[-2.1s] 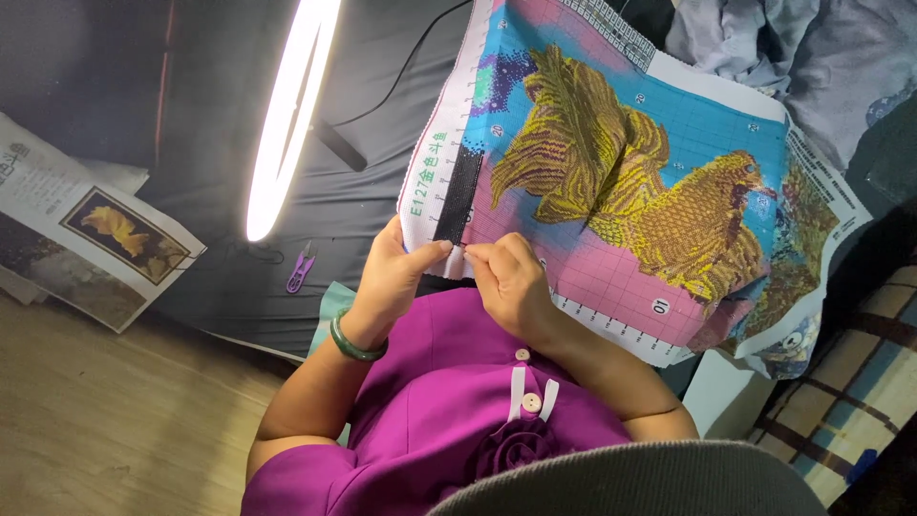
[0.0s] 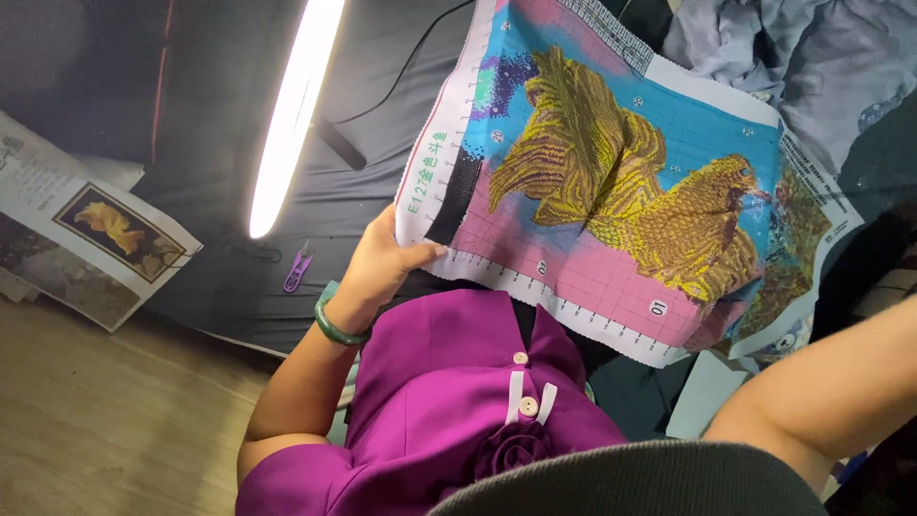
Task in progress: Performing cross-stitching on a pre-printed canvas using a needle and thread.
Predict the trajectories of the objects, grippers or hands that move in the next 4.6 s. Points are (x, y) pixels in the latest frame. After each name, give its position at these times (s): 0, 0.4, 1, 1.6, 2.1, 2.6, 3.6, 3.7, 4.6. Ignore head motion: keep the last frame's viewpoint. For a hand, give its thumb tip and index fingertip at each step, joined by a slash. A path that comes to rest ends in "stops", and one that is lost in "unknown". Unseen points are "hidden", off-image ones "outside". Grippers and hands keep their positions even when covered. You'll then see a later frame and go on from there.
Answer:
needle with black thread: hidden hidden (454, 239) (483, 236) (473, 242) (470, 253) (469, 260) (468, 260) (444, 242)
left hand: (451, 251)/(435, 213) (446, 250)/(432, 219) (446, 244)/(429, 211) (448, 247)/(428, 212) (432, 232)/(397, 199) (456, 243)/(464, 243) (455, 249)/(466, 248) (456, 250)/(467, 249) (404, 239)/(408, 241)

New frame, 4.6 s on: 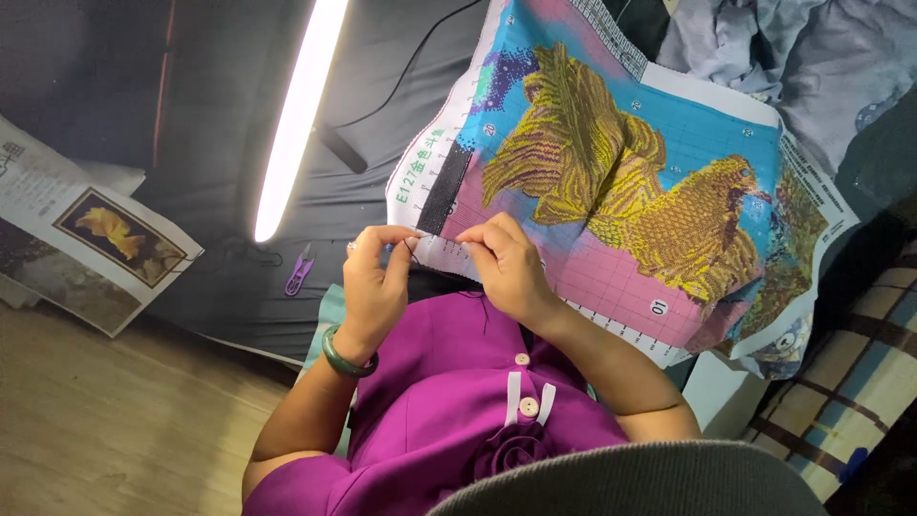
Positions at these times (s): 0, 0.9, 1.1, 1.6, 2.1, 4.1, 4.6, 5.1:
needle with black thread: (450, 242) (478, 244) (497, 243) (504, 262) (518, 262) (415, 220) (435, 227) (440, 228)
left hand: (410, 239)/(415, 242) (406, 235)/(406, 226) (413, 256)/(423, 237) (497, 261)/(506, 255) (515, 266)/(513, 266) unknown
right hand: (468, 241)/(457, 239) (501, 217)/(492, 217) (518, 218)/(519, 218) (515, 258)/(517, 262) (526, 256)/(521, 261) (422, 203)/(423, 210) (442, 214)/(442, 211) (445, 221)/(445, 219)

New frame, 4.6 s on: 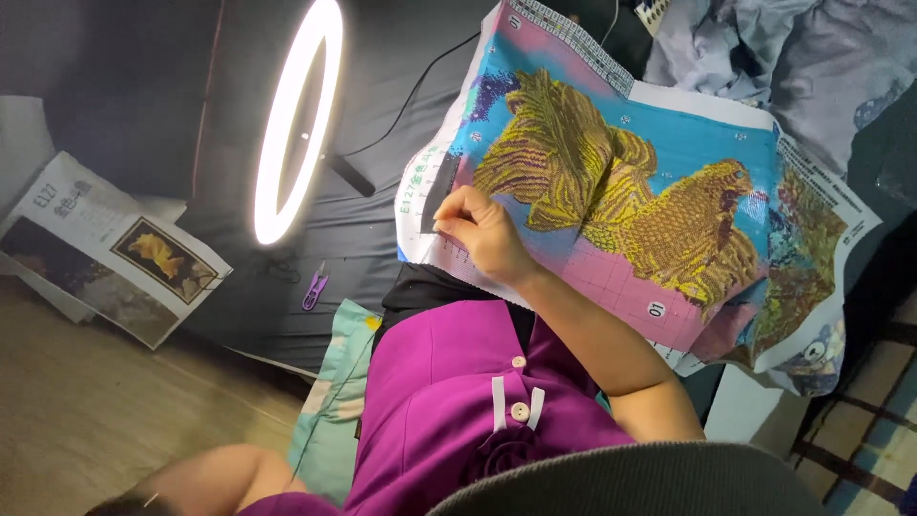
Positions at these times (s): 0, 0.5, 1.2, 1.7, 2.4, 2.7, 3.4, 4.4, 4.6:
needle with black thread: (433, 234) (439, 236) (560, 190) (706, 201) (482, 251) (446, 252) (475, 209) (432, 236) (431, 235)
right hand: (439, 222)/(438, 219) (443, 230)/(442, 227) (584, 168)/(589, 168) (757, 176)/(778, 174) (491, 232)/(473, 232) (454, 245)/(455, 234) (482, 199)/(474, 194) (448, 217)/(437, 232) (447, 217)/(437, 231)

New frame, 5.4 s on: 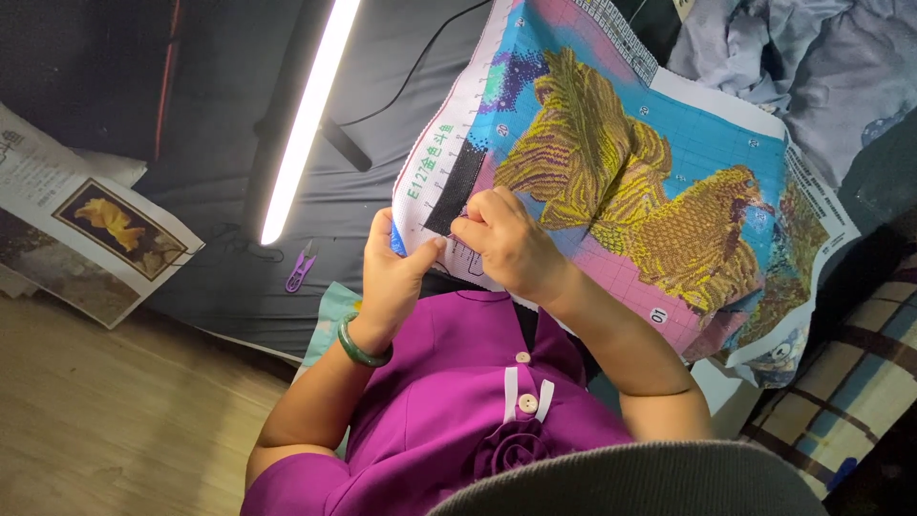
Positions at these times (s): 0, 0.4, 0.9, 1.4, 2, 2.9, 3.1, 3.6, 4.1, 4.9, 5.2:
needle with black thread: (451, 238) (452, 239) (454, 239) (455, 241) (456, 246) (473, 241) (547, 233) (450, 247) (465, 242) (496, 223) (526, 229)
left hand: (437, 241)/(412, 220) (435, 242)/(409, 221) (438, 245)/(413, 224) (439, 245)/(414, 225) (440, 246)/(417, 225) (443, 243)/(421, 224) (437, 234)/(421, 220) (440, 233)/(428, 222) (441, 232)/(431, 221) (426, 225)/(421, 219) (426, 227)/(420, 220)
right hand: (473, 217)/(454, 231) (468, 223)/(457, 231) (471, 214)/(464, 236) (472, 219)/(462, 237) (471, 225)/(465, 246) (505, 227)/(483, 239) (566, 213)/(561, 207) (456, 252)/(460, 232) (470, 239)/(472, 247) (499, 206)/(498, 222) (536, 217)/(523, 209)

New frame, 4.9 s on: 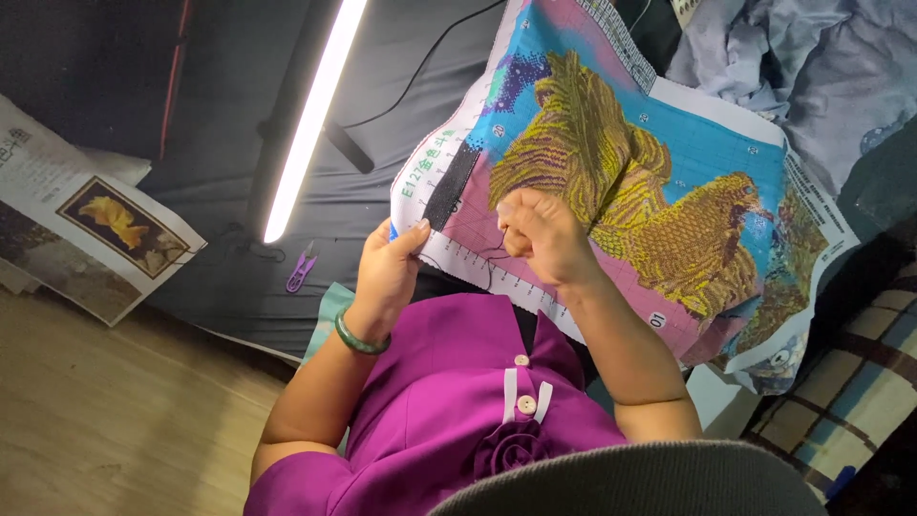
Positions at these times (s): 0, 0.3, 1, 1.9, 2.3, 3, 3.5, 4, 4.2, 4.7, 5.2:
printed goldfish cross-stitch canvas: (602, 196) (602, 195) (605, 195) (605, 197) (608, 198) (602, 191) (606, 196) (693, 209) (707, 205) (657, 204) (644, 201)
needle with black thread: (500, 225) (530, 231) (456, 243) (456, 242) (462, 250) hidden hidden (609, 202) (614, 232) (522, 262) (536, 267)
left hand: (430, 227)/(425, 220) (430, 229)/(424, 221) (448, 245)/(424, 221) (450, 245)/(424, 224) (459, 252)/(425, 220) (457, 233)/(426, 203) (429, 229)/(421, 222) (586, 220)/(581, 205) (582, 223)/(581, 206) (484, 267)/(473, 253) (479, 280)/(469, 265)
right hand: (504, 208)/(502, 224) (540, 220)/(527, 212) (473, 242)/(461, 237) (472, 240)/(463, 240) (476, 239)/(466, 243) (454, 222)/(467, 236) (468, 271)/(447, 260) (481, 277)/(492, 286) (496, 269)/(504, 280) (537, 278)/(537, 290) (557, 302)/(555, 315)

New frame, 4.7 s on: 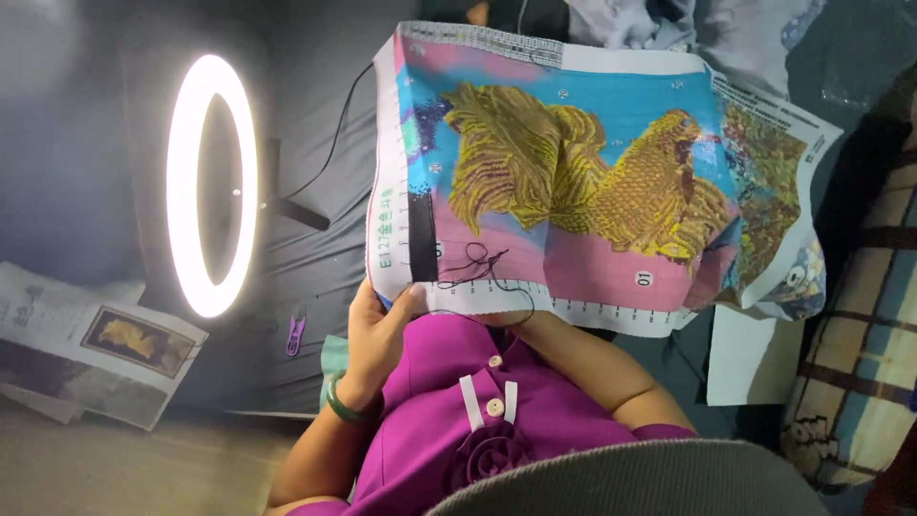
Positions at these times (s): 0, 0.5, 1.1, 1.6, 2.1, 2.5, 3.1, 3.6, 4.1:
printed goldfish cross-stitch canvas: (556, 179) (547, 180) (546, 180) (542, 181) (540, 183) (546, 184) (541, 185) (536, 192) (544, 178)
left hand: (420, 287)/(408, 278) (427, 300)/(416, 290) (448, 302)/(434, 284) (431, 282)/(426, 274) (428, 275)/(428, 275) (431, 276)/(435, 281) (421, 282)/(428, 264) (434, 255)/(427, 248) (446, 260)/(433, 261)
right hand: (498, 280)/(503, 291) (525, 296)/(528, 309) (502, 278)/(505, 294) (527, 280)/(530, 297) (673, 344)/(670, 336) (735, 334)/(725, 345) (727, 325)/(716, 352) (464, 325)/(445, 330) (465, 288)/(470, 320)

